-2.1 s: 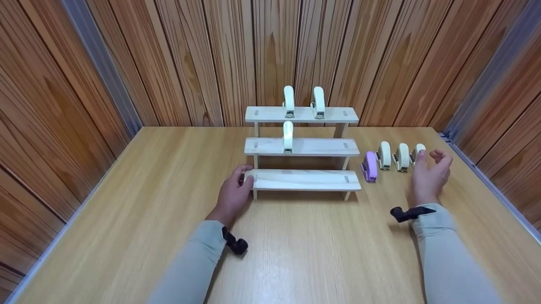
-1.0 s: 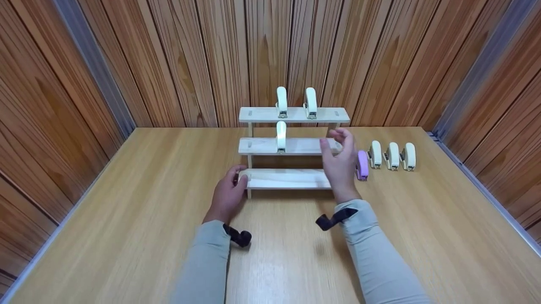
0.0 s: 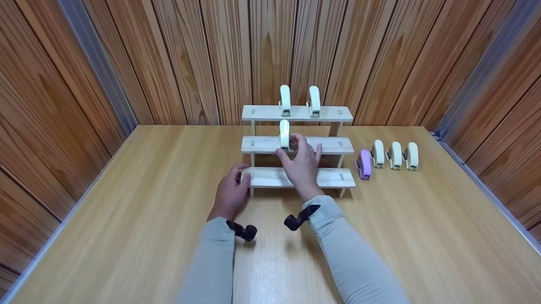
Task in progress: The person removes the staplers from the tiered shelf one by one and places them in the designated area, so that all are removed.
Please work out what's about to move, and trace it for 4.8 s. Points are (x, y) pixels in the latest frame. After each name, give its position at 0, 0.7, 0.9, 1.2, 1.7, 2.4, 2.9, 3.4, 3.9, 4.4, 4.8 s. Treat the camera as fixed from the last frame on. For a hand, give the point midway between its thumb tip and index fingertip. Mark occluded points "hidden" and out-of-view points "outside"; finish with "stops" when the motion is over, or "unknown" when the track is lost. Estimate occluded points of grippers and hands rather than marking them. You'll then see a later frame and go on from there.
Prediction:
cream mini stapler: (285, 134) (285, 133) (287, 133) (295, 136) (318, 142) (354, 148) (378, 154) (385, 165) (386, 169) (385, 173) (385, 176)
right hand: (287, 142) (289, 141) (290, 141) (300, 143) (323, 150) (360, 157) (382, 164) (391, 172) (392, 174) (390, 179) (391, 183)

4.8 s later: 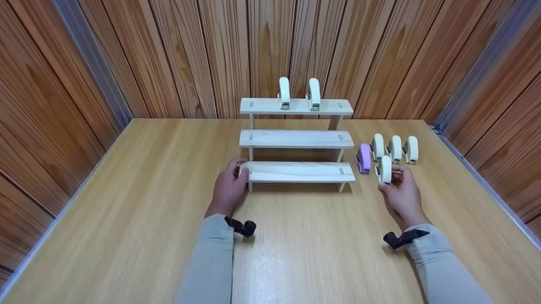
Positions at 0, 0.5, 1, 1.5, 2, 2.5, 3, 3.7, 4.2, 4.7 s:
cream mini stapler: (314, 94) (314, 94) (314, 94) (314, 94) (314, 94) (314, 94) (314, 94) (314, 93) (315, 95) (324, 99)
right hand: (390, 177) (392, 176) (392, 173) (382, 142) (362, 118) (339, 106) (324, 102) (316, 101) (318, 103) (327, 107)

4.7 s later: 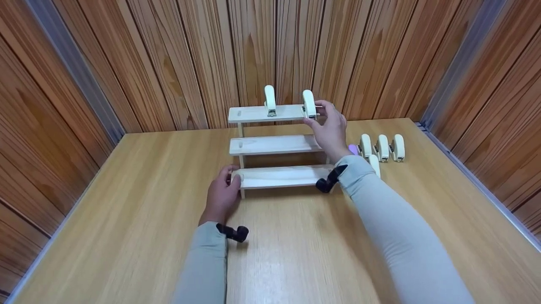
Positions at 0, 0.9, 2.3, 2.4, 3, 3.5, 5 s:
cream mini stapler: (309, 104) (329, 112) (389, 139) (393, 143) (397, 155) (394, 164) (390, 169)
right hand: (313, 112) (335, 120) (395, 146) (397, 150) (402, 162) (401, 169) (396, 176)

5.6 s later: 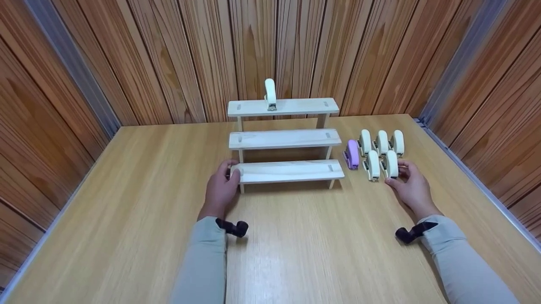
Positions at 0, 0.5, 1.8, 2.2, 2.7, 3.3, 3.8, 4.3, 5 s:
right hand: (395, 172) (405, 157) (354, 110) (331, 102) (305, 101) (283, 101) (274, 101) (274, 100) (279, 96)

